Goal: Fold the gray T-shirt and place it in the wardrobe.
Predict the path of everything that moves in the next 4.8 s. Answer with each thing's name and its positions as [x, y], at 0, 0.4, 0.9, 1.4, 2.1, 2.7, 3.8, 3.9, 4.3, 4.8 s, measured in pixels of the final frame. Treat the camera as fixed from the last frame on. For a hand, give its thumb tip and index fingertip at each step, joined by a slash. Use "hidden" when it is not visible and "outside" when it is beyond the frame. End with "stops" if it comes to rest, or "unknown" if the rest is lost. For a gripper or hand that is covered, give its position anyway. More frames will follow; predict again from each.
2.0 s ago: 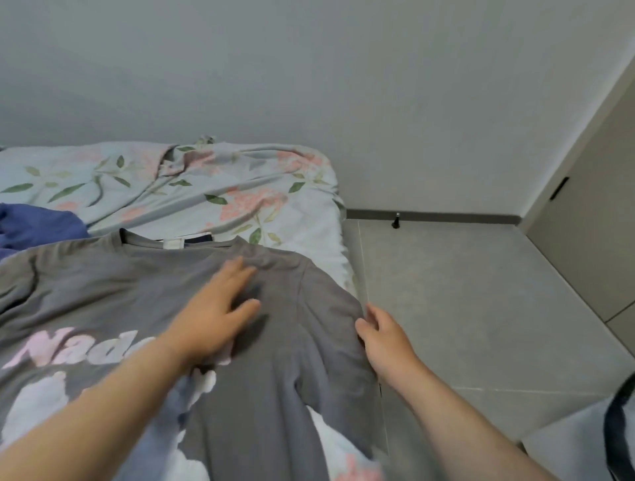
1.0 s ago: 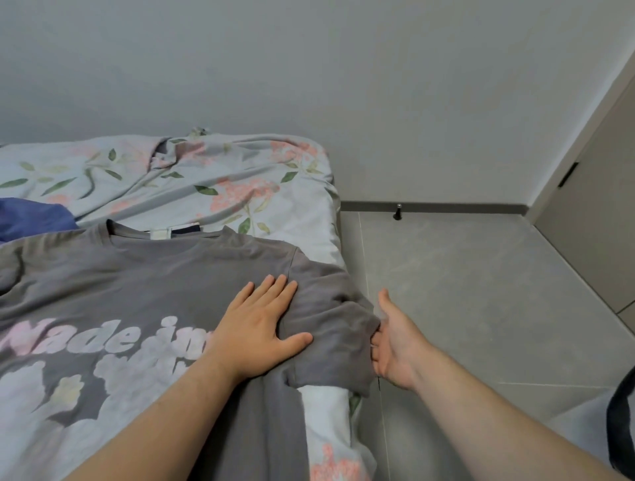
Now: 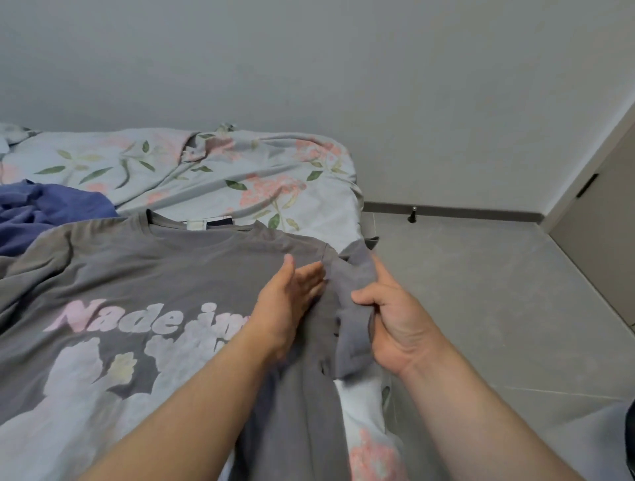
gray T-shirt: [149, 372] [137, 367] [139, 363] [153, 360] [139, 372] [161, 372] [153, 353] [157, 357] [110, 357] [143, 363]
left hand: [296, 260]/[329, 270] [262, 288]/[276, 286] [253, 265]/[261, 276] [266, 286]/[254, 266] [281, 308]/[286, 282] [3, 314]/outside outside outside outside/[9, 279] outside
right hand: [344, 300]/[335, 247] [294, 308]/[280, 292] [327, 281]/[305, 268] [334, 245]/[337, 251] [292, 321]/[296, 285] [88, 337]/[93, 307] [10, 350]/[50, 306] [1, 350]/[44, 303] [85, 236]/[14, 266] [60, 255]/[82, 231]

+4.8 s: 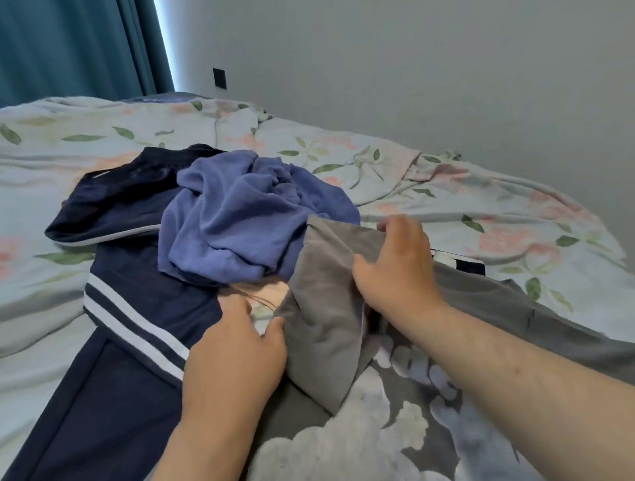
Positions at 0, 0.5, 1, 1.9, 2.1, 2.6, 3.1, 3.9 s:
gray T-shirt: [417, 417] [401, 401] [390, 400] [407, 413] [395, 407] [395, 403] [387, 399] [397, 398]
left hand: [276, 312]/[256, 316] [279, 322]/[296, 320] [285, 311]/[283, 335] [358, 284]/[356, 258] [367, 284]/[367, 245] [366, 287]/[364, 237] [369, 288]/[365, 243] [377, 278]/[380, 253]
right hand: [353, 253]/[375, 234] [309, 232]/[314, 236] [341, 212]/[341, 233] [572, 359]/[560, 355] [538, 344]/[559, 325] [542, 357]/[590, 363] [541, 349]/[590, 364] [544, 347]/[591, 366]

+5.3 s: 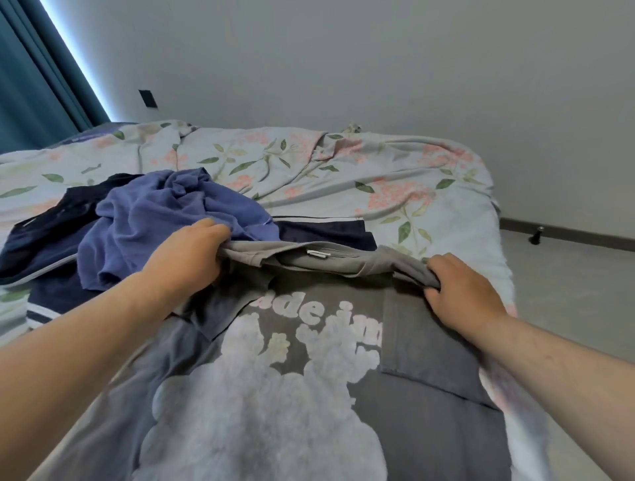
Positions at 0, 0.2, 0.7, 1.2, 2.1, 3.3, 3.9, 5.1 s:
gray T-shirt: [288, 377] [276, 432] outside outside outside outside outside outside
left hand: [211, 254]/[219, 248] [195, 285]/[212, 274] [83, 450]/[116, 436] outside outside [544, 462]/[511, 439] [557, 347]/[553, 344] outside
right hand: [427, 285]/[433, 283] [431, 315]/[433, 319] outside outside outside outside outside outside

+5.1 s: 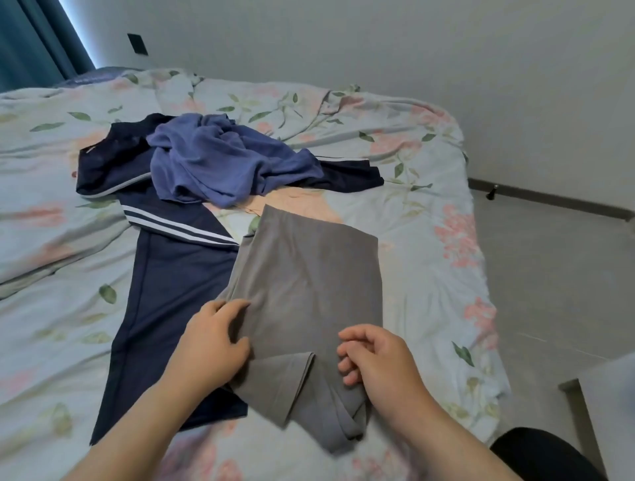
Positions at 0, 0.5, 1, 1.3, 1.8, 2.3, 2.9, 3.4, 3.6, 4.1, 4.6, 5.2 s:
gray T-shirt: [303, 317] [305, 323] [328, 345] [329, 342] [328, 342] [370, 439] [356, 350] [361, 344] [361, 342] [347, 342] [352, 345] [354, 347]
left hand: [247, 342]/[246, 301] [264, 377]/[238, 340] [283, 409]/[270, 361] [261, 408]/[258, 364] [290, 396]/[269, 359] outside/[298, 434] [282, 313]/[283, 345] [348, 345]/[319, 295] [339, 357]/[330, 308] [284, 273]/[266, 283] [355, 348]/[319, 284] [348, 335]/[311, 285]
right hand: [349, 350]/[341, 342] [352, 398]/[358, 386] [387, 402]/[392, 378] [405, 439]/[392, 411] [387, 404]/[389, 380] [465, 460]/[448, 453] [417, 320]/[432, 335] [403, 305]/[397, 312] [413, 289]/[416, 301] [403, 273]/[401, 292] [397, 280]/[393, 281] [395, 313]/[409, 314]

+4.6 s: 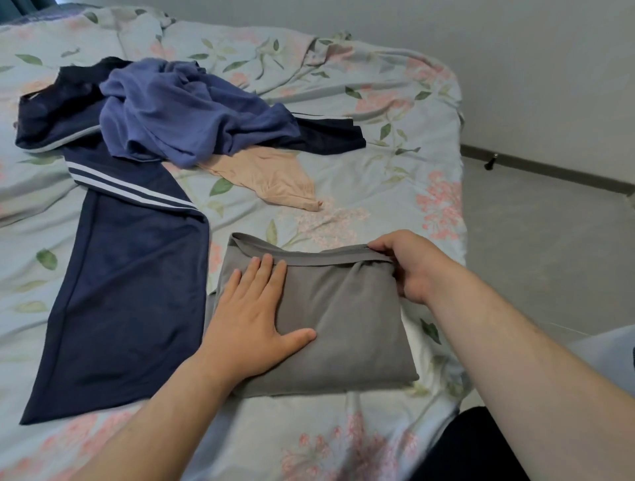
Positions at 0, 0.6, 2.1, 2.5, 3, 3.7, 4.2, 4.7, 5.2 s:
gray T-shirt: [313, 319] [315, 322] [388, 307] [491, 229] [630, 93] hidden hidden hidden hidden
left hand: [311, 324]/[280, 254] [304, 310]/[271, 255] [329, 280]/[327, 277] [440, 199]/[443, 200] [548, 54]/[545, 62] unknown
right hand: [366, 252]/[361, 253] [360, 287]/[377, 288] [461, 284]/[455, 285] [559, 202]/[539, 222] outside unknown

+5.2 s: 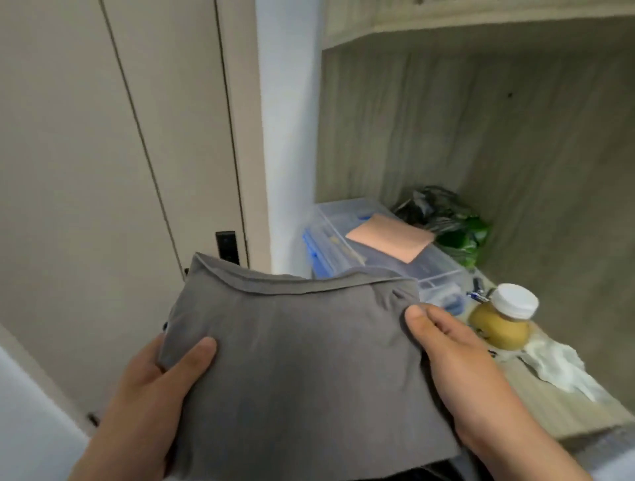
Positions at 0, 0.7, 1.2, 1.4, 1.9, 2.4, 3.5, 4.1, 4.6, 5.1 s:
gray T-shirt: [308, 377] outside hidden hidden hidden outside outside outside outside outside
left hand: [213, 339]/[214, 334] outside outside outside outside outside outside outside outside outside

